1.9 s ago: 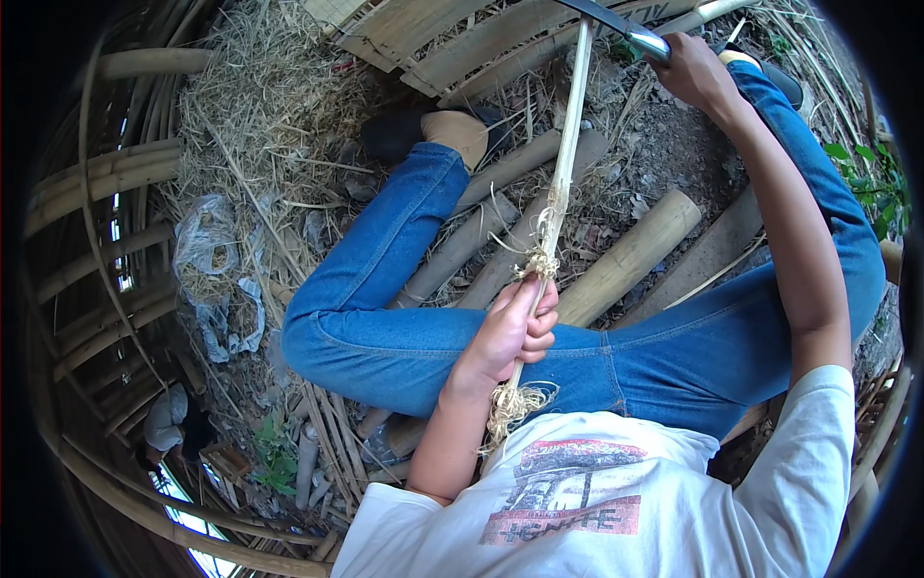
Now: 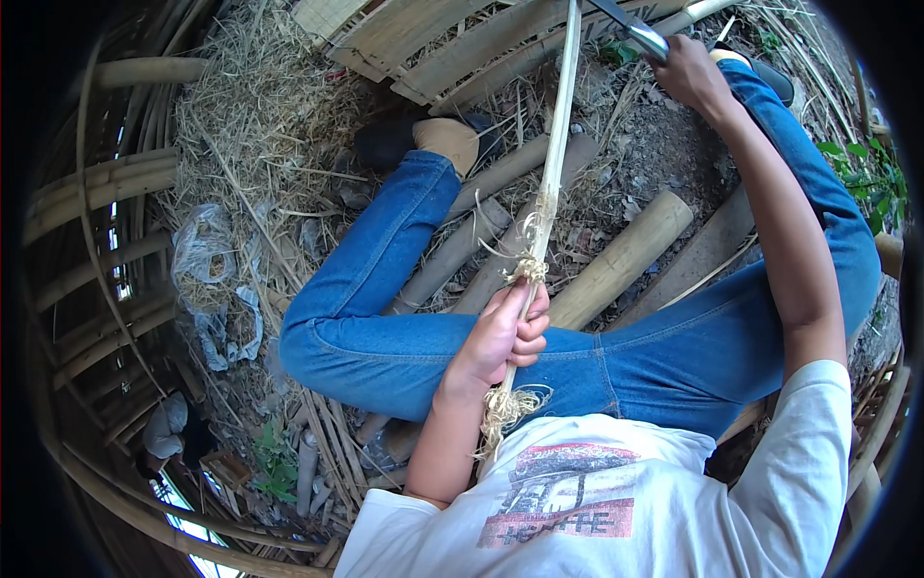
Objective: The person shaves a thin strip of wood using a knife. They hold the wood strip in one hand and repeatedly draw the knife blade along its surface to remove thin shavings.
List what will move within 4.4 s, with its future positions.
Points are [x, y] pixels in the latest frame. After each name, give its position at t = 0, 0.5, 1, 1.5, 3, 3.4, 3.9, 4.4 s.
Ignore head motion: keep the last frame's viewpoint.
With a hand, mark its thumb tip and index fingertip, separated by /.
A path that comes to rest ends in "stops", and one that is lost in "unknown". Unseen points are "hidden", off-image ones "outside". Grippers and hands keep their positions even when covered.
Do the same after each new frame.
thin pale wood strip: hidden [550, 202] [537, 230] [537, 234] [538, 234] [538, 235] [541, 236] [534, 258]
steel knife: [625, 22] [644, 24] [622, 40] [611, 32] [629, 35] [614, 38] [640, 31] [612, 42]
right hand: [652, 53]/[661, 47] [661, 59]/[668, 57] [655, 61]/[651, 49] [642, 53]/[650, 44] [637, 61]/[651, 60] [620, 67]/[635, 65] [645, 52]/[657, 50] [628, 69]/[635, 65]

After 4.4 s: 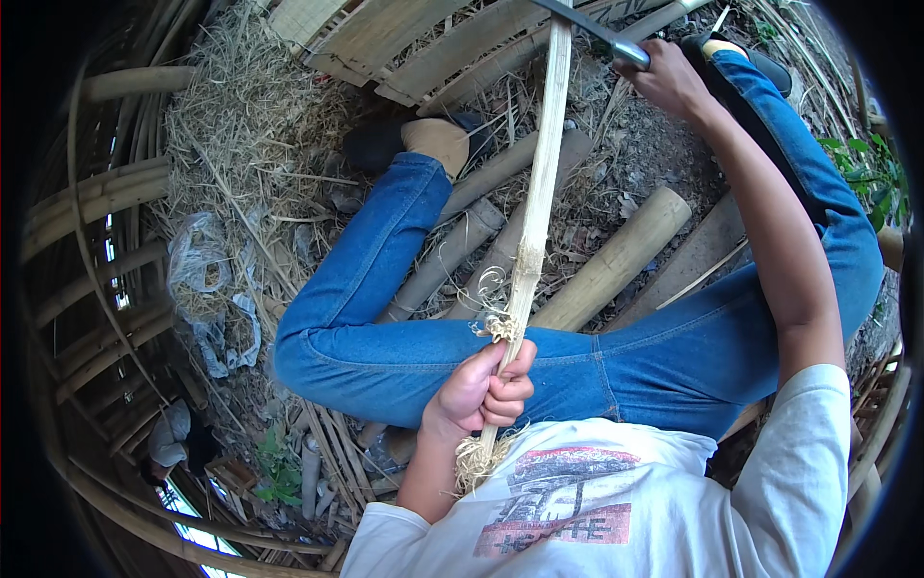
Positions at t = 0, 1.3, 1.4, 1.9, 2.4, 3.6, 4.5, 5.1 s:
thin pale wood strip: [528, 262] [533, 262] [533, 259] [529, 253] [546, 189] [546, 187] stops
steel knife: [605, 35] [632, 10] [657, 8] [602, 21] [632, 17] [577, 131] [596, 113] [598, 102]
left hand: [505, 331]/[503, 371] [508, 331]/[506, 372] [508, 330]/[506, 371] [504, 319]/[508, 360] [524, 243]/[531, 284] [525, 243]/[533, 284] stops
right hand: [622, 62]/[629, 58] [682, 39]/[682, 37] [686, 39]/[684, 37] [664, 50]/[661, 43] [659, 49]/[667, 38] [620, 158]/[631, 133] [651, 121]/[652, 111] [647, 126]/[648, 117]

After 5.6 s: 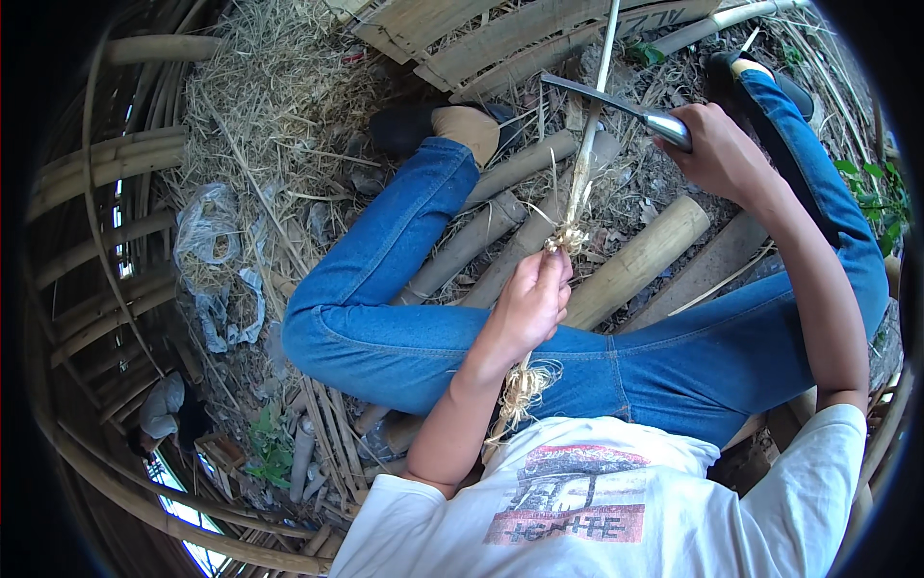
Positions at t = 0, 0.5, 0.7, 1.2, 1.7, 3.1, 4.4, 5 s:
steel knife: [630, 108] [620, 132] [622, 112] [629, 115] [631, 91] [618, 120] [638, 61] [626, 68]
right hand: [665, 142]/[673, 135] [677, 145]/[675, 142] [673, 143]/[675, 139] [676, 128]/[675, 119] [669, 128]/[674, 122] [674, 135]/[670, 123] [697, 85]/[695, 74] [691, 91]/[685, 83]

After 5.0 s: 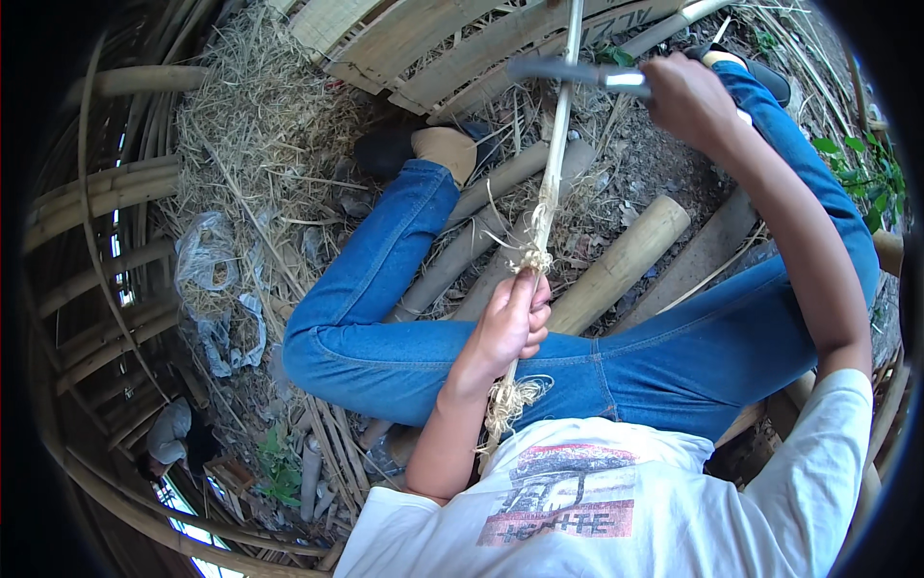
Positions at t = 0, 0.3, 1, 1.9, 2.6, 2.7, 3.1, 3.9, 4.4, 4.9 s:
thin pale wood strip: [547, 199] [548, 198] [553, 197] [548, 210] [542, 224] [542, 222] [528, 245] [526, 265] [527, 262] [529, 258]
steel knife: [592, 75] [592, 86] [620, 31] [617, 21] [610, 38] [622, 11] [618, 20] [603, 69] [609, 30] [622, 19]
left hand: [528, 259]/[536, 300] [529, 261]/[536, 303] [530, 261]/[538, 301] [526, 273]/[534, 313] [519, 286]/[526, 327] [519, 288]/[526, 329] [508, 313]/[515, 351] [506, 333]/[512, 365] stops
right hand: [658, 91]/[651, 83] [662, 90]/[654, 83] [679, 55]/[668, 43] [681, 49]/[679, 44] [666, 37]/[662, 29] [673, 39]/[670, 33] [679, 44]/[670, 29] [657, 83]/[650, 66] [661, 60]/[648, 37] [669, 50]/[663, 33]

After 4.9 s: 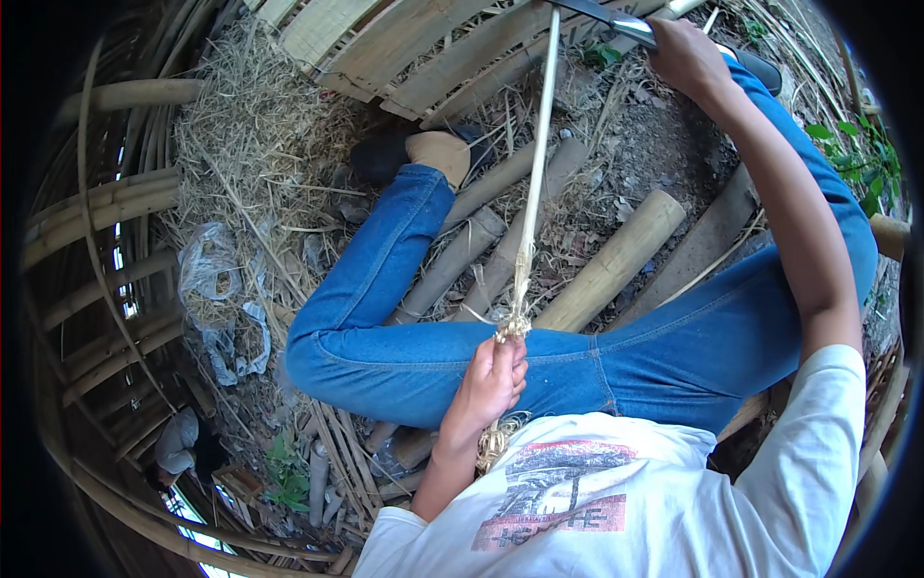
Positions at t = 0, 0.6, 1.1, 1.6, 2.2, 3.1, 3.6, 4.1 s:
thin pale wood strip: [524, 257] [534, 263] [529, 263] [532, 261] [546, 249] [549, 213] [550, 207] hidden
steel knife: [606, 16] [623, 12] [597, 53] [625, 11] [592, 139] [594, 167] stops
left hand: [508, 332]/[514, 364] [512, 329]/[517, 362] [511, 328]/[516, 362] [510, 328]/[515, 361] [522, 318]/[526, 349] [529, 276]/[533, 311] [530, 267]/[536, 303] unknown
right hand: [654, 44]/[648, 27] [667, 48]/[657, 26] [657, 52]/[647, 35] [659, 45]/[651, 25] [656, 122]/[647, 110] [663, 158]/[657, 146] unknown

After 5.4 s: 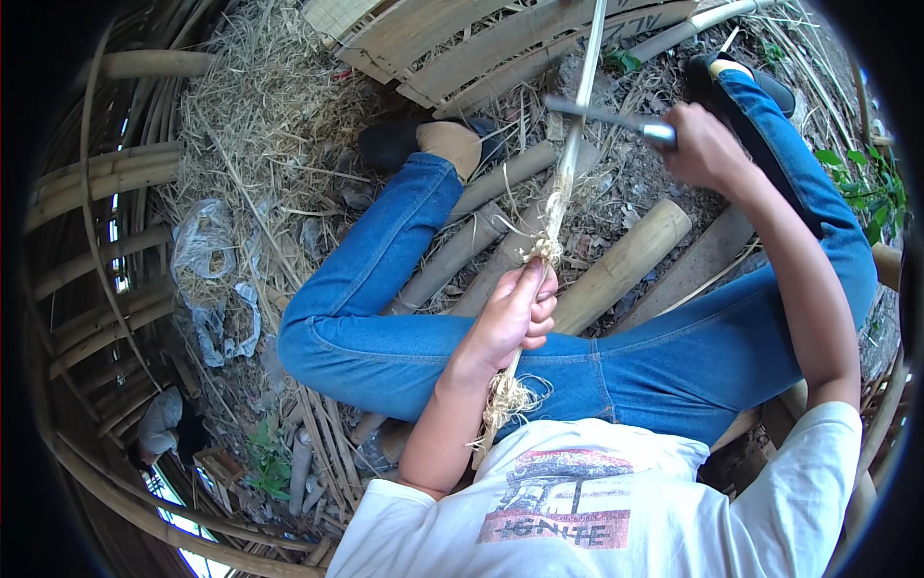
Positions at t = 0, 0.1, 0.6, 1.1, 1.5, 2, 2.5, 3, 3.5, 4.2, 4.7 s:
steel knife: [628, 123] [643, 86] [614, 130] [631, 87] [623, 107] [630, 82] [623, 101] [641, 82] [617, 110] [622, 101] [614, 108]
right hand: [657, 136]/[666, 128] [664, 115]/[673, 116] [658, 145]/[663, 138] [671, 112]/[676, 102] [670, 126]/[667, 111] [670, 111]/[674, 102] [662, 129]/[668, 123] [669, 110]/[678, 107] [662, 127]/[667, 118] [655, 131]/[667, 128] [654, 135]/[661, 128]

